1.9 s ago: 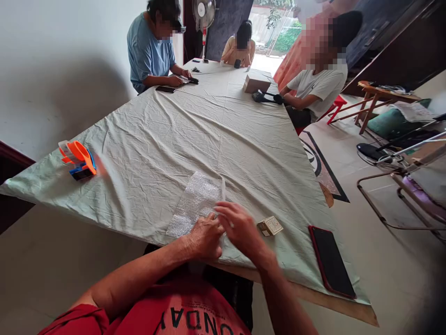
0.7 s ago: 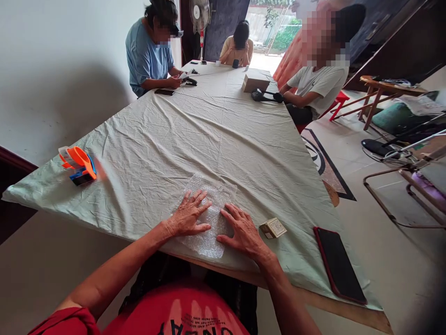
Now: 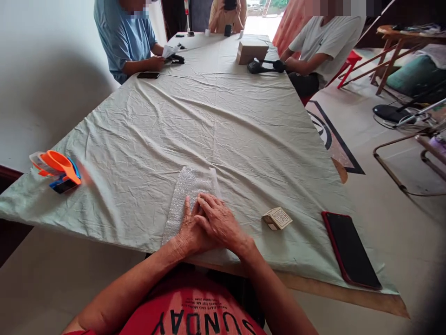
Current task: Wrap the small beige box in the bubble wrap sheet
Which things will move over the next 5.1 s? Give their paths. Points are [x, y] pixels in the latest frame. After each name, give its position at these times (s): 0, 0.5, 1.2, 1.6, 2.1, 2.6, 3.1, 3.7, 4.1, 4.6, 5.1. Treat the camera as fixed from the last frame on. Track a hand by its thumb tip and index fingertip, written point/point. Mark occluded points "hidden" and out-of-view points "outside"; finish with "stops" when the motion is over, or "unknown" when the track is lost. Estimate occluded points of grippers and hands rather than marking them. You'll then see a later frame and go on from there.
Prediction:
clear bubble wrap sheet: [191, 205] [201, 206] [191, 209] [191, 209] [191, 209] [191, 209] [191, 209] [191, 209] [191, 209] [194, 205] [196, 198]
small beige box: [277, 220] [277, 220] [277, 219] [277, 219] [213, 194] [204, 210] stops
left hand: [225, 233]/[222, 202] [215, 241]/[213, 209] [224, 251]/[225, 221] [224, 253]/[226, 222] [225, 251]/[227, 219] [202, 238]/[197, 206] [207, 239]/[196, 203] [183, 242]/[188, 213] [172, 245]/[187, 229] [182, 235]/[188, 234] [196, 220]/[196, 222]
right hand: [199, 216]/[195, 199] [220, 209]/[218, 193] [259, 216]/[255, 202] [267, 217]/[276, 204] [207, 191]/[208, 191] [204, 217]/[198, 196] [205, 219]/[204, 205] [205, 222]/[205, 198] [218, 232]/[212, 208] [220, 234]/[219, 235] [219, 221]/[216, 227]

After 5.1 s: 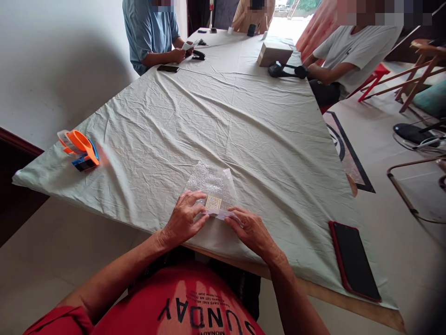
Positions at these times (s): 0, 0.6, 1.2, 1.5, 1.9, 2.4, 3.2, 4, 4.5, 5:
clear bubble wrap sheet: [211, 191] [213, 189] [213, 191] [214, 191] [210, 187] [208, 190] [217, 186] [224, 196] [224, 194] [226, 197]
left hand: [205, 213]/[206, 215] [210, 205]/[209, 207] [209, 203]/[208, 205] [210, 201]/[208, 205] [211, 201]/[211, 203] [181, 196]/[179, 194] [204, 200]/[201, 201] [210, 209]/[213, 210] [212, 209]/[217, 209] [211, 210]/[219, 209]
right hand: [228, 216]/[223, 221] [230, 207]/[223, 207] [228, 207]/[227, 215] [229, 207]/[232, 213] [217, 215]/[212, 211] [212, 212]/[206, 203] [207, 209]/[205, 196] [233, 215]/[240, 207] [228, 211]/[229, 198] [227, 207]/[232, 214]

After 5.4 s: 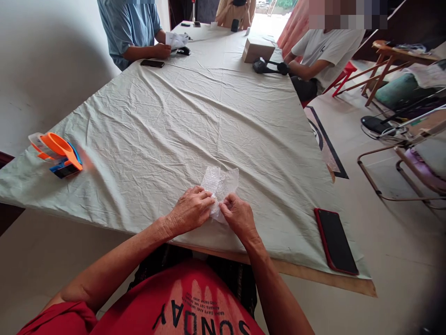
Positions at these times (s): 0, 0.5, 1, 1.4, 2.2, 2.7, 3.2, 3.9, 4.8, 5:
clear bubble wrap sheet: [220, 191] [216, 188] [211, 185] [212, 189] [211, 187] [211, 189] [210, 186] [209, 205] [212, 195] [211, 191]
left hand: [208, 208]/[213, 206] [208, 208]/[213, 207] [209, 209]/[211, 192] [208, 208]/[215, 198] [210, 209]/[218, 204] [210, 209]/[220, 198] [208, 207]/[216, 201] [207, 205]/[208, 190] [212, 194]/[207, 196] [211, 195]/[212, 183]
right hand: [222, 203]/[224, 206] [216, 193]/[224, 180] [217, 208]/[222, 180] [224, 186]/[224, 187] [215, 173]/[218, 184] [210, 172]/[216, 176] [210, 173]/[216, 174] [215, 209]/[213, 211] [212, 185]/[214, 186] [209, 181]/[211, 184]

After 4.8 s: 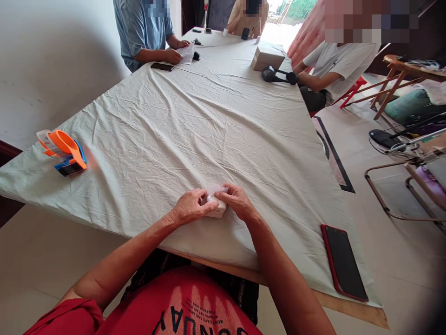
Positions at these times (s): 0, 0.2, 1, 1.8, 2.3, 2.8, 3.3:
left hand: [215, 203]/[209, 204] [214, 203]/[215, 191] [214, 208]/[211, 191] [216, 206]/[219, 200] stops
right hand: [215, 193]/[218, 194] [213, 189]/[215, 192] [215, 195]/[213, 201] [218, 195]/[217, 205] [221, 197]/[218, 205] [220, 202]/[214, 200] [220, 205]/[213, 200]

